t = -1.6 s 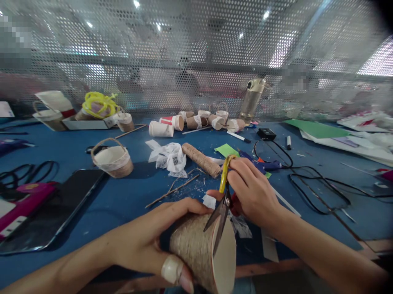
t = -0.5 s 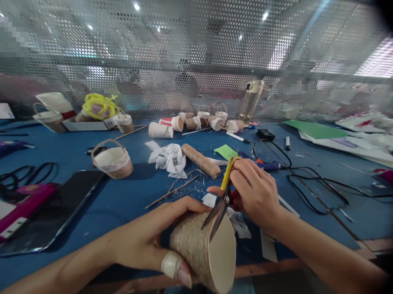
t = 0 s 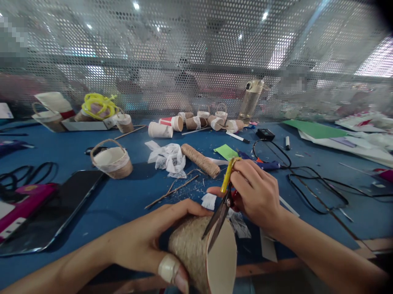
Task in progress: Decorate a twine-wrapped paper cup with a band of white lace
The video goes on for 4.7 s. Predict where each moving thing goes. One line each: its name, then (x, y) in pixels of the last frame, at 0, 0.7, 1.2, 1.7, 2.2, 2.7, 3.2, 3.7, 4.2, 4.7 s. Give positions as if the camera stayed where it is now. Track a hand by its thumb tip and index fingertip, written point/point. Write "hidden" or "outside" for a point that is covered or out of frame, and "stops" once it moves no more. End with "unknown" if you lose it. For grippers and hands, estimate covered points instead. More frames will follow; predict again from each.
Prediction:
left hand: outside/(211, 224) outside/(208, 223) outside/(210, 220) outside/(211, 221) outside/(214, 227) outside/(214, 230) outside/(214, 226) outside/(211, 229) outside/(215, 230) outside/(215, 235)
right hand: (216, 183)/(232, 189) (215, 181)/(231, 182) (214, 183)/(233, 184) (211, 185)/(231, 185) (218, 180)/(233, 187) (219, 179)/(231, 183) (222, 176)/(232, 185) (224, 177)/(232, 188) (221, 176)/(234, 186) (220, 179)/(234, 189)

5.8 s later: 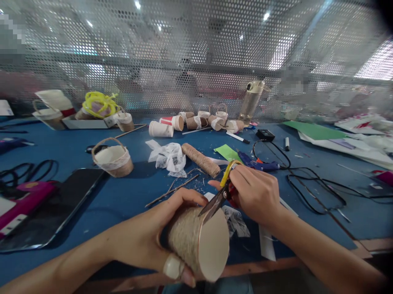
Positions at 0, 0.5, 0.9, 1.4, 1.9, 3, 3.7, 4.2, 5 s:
twine-wrapped paper cup: (198, 243) (198, 246) (198, 249) (198, 250) (199, 251) (200, 254) (200, 255) (201, 258) (200, 262)
scissors with yellow and red handles: (223, 193) (223, 199) (223, 200) (222, 201) (222, 202) (221, 203) (221, 205) (221, 208) (221, 213)
left hand: outside/(205, 209) outside/(205, 216) outside/(203, 216) outside/(203, 220) outside/(204, 224) outside/(204, 228) outside/(206, 230) outside/(208, 234) outside/(208, 240)
right hand: (215, 180)/(235, 190) (213, 184)/(229, 188) (212, 186)/(231, 190) (212, 184)/(229, 185) (212, 184)/(230, 185) (211, 184)/(230, 188) (212, 184)/(229, 190) (212, 184)/(229, 193) (211, 188)/(228, 195)

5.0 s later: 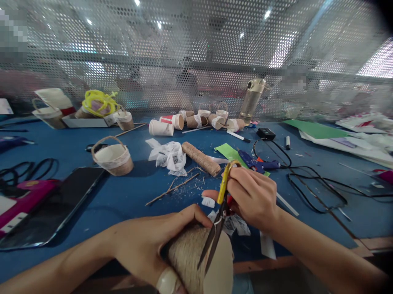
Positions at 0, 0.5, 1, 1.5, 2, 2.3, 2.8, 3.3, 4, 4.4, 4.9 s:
twine-wrapped paper cup: (201, 261) (201, 261) (200, 260) (200, 261) (201, 263) (201, 264) (201, 260) (200, 256) (199, 252) (200, 254) (200, 256)
scissors with yellow and red handles: (222, 212) (223, 211) (222, 210) (222, 210) (222, 212) (222, 213) (222, 207) (221, 203) (221, 201) (220, 202) (219, 206)
left hand: outside/(208, 239) outside/(207, 240) outside/(208, 240) outside/(210, 239) outside/(211, 242) outside/(212, 245) outside/(214, 232) outside/(206, 230) outside/(208, 224) outside/(209, 227) outside/(207, 230)

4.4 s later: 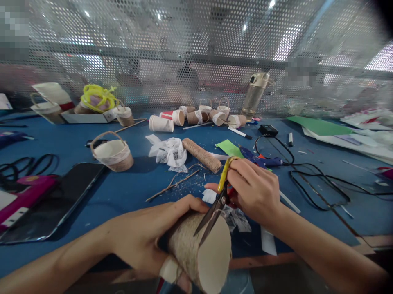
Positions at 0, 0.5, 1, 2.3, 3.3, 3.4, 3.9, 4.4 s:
twine-wrapped paper cup: (200, 251) (201, 253) (201, 253) (193, 208) (171, 182) (174, 182) (186, 186) (189, 199)
scissors with yellow and red handles: (221, 199) (220, 203) (220, 203) (231, 178) (222, 174) (221, 177) (212, 175) (212, 175)
white lace strip: (237, 219) (237, 219) (237, 219) (237, 219) (237, 219) (237, 219) (224, 215) (212, 208)
left hand: outside/(210, 224) outside/(207, 227) outside/(210, 228) (196, 250)/(201, 179) (148, 215)/(176, 164) (155, 214)/(177, 164) (189, 204)/(186, 165) (191, 228)/(190, 188)
right hand: (214, 180)/(229, 184) (213, 182)/(228, 187) (215, 181)/(227, 187) (217, 177)/(233, 185) (220, 179)/(222, 175) (219, 182)/(218, 175) (214, 224)/(220, 209) (222, 204)/(225, 202)

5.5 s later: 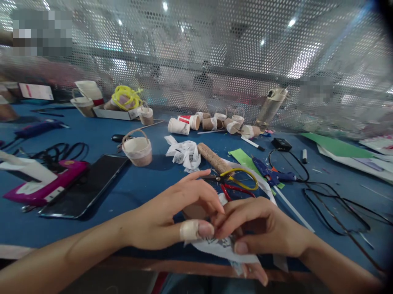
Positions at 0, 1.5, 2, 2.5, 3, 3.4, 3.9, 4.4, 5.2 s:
twine-wrapped paper cup: (201, 214) (199, 209) (205, 226) (210, 232) (206, 236) (205, 240) (207, 241) (206, 240) (215, 254)
white lace strip: (222, 247) (201, 227) (208, 220) (210, 215) (210, 224) (209, 230) (210, 232) (211, 219) (215, 234)
left hand: (214, 239)/(222, 220) (181, 220)/(186, 224) (193, 226)/(190, 222) (195, 220)/(199, 211) (195, 224)/(197, 219) (194, 231)/(197, 224) (195, 230)/(198, 225) (196, 210)/(187, 217) (192, 226)/(187, 228)
right hand: (236, 261)/(218, 242) (213, 226)/(209, 223) (223, 221)/(213, 211) (224, 215)/(225, 216) (231, 231)/(225, 220) (223, 240)/(228, 230) (224, 240)/(228, 230) (235, 218)/(230, 205) (240, 218)/(237, 206)

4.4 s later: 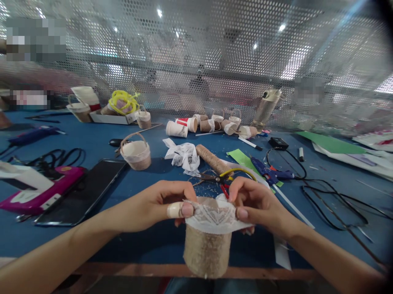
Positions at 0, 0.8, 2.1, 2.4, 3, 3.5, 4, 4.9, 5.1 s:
twine-wrapped paper cup: (208, 239) (217, 253) (226, 252) (225, 241) (228, 218) (236, 214) (234, 214) (229, 216) (228, 217)
white lace strip: (212, 218) (217, 233) (226, 259) (225, 245) (223, 223) (229, 215) (229, 216) (224, 223) (223, 226)
left hand: (197, 209)/(188, 217) (194, 226)/(188, 228) (200, 251)/(203, 252) (203, 242)/(205, 239) (212, 221)/(211, 207) (205, 212)/(208, 193) (191, 213)/(214, 226) (201, 237)/(217, 241) (211, 234)/(207, 230)
right hand: (236, 216)/(231, 204) (241, 216)/(238, 205) (224, 208)/(225, 206) (225, 197)/(215, 202) (227, 238)/(211, 181) (246, 217)/(218, 174) (241, 218)/(216, 177) (230, 230)/(213, 179) (227, 234)/(211, 182)

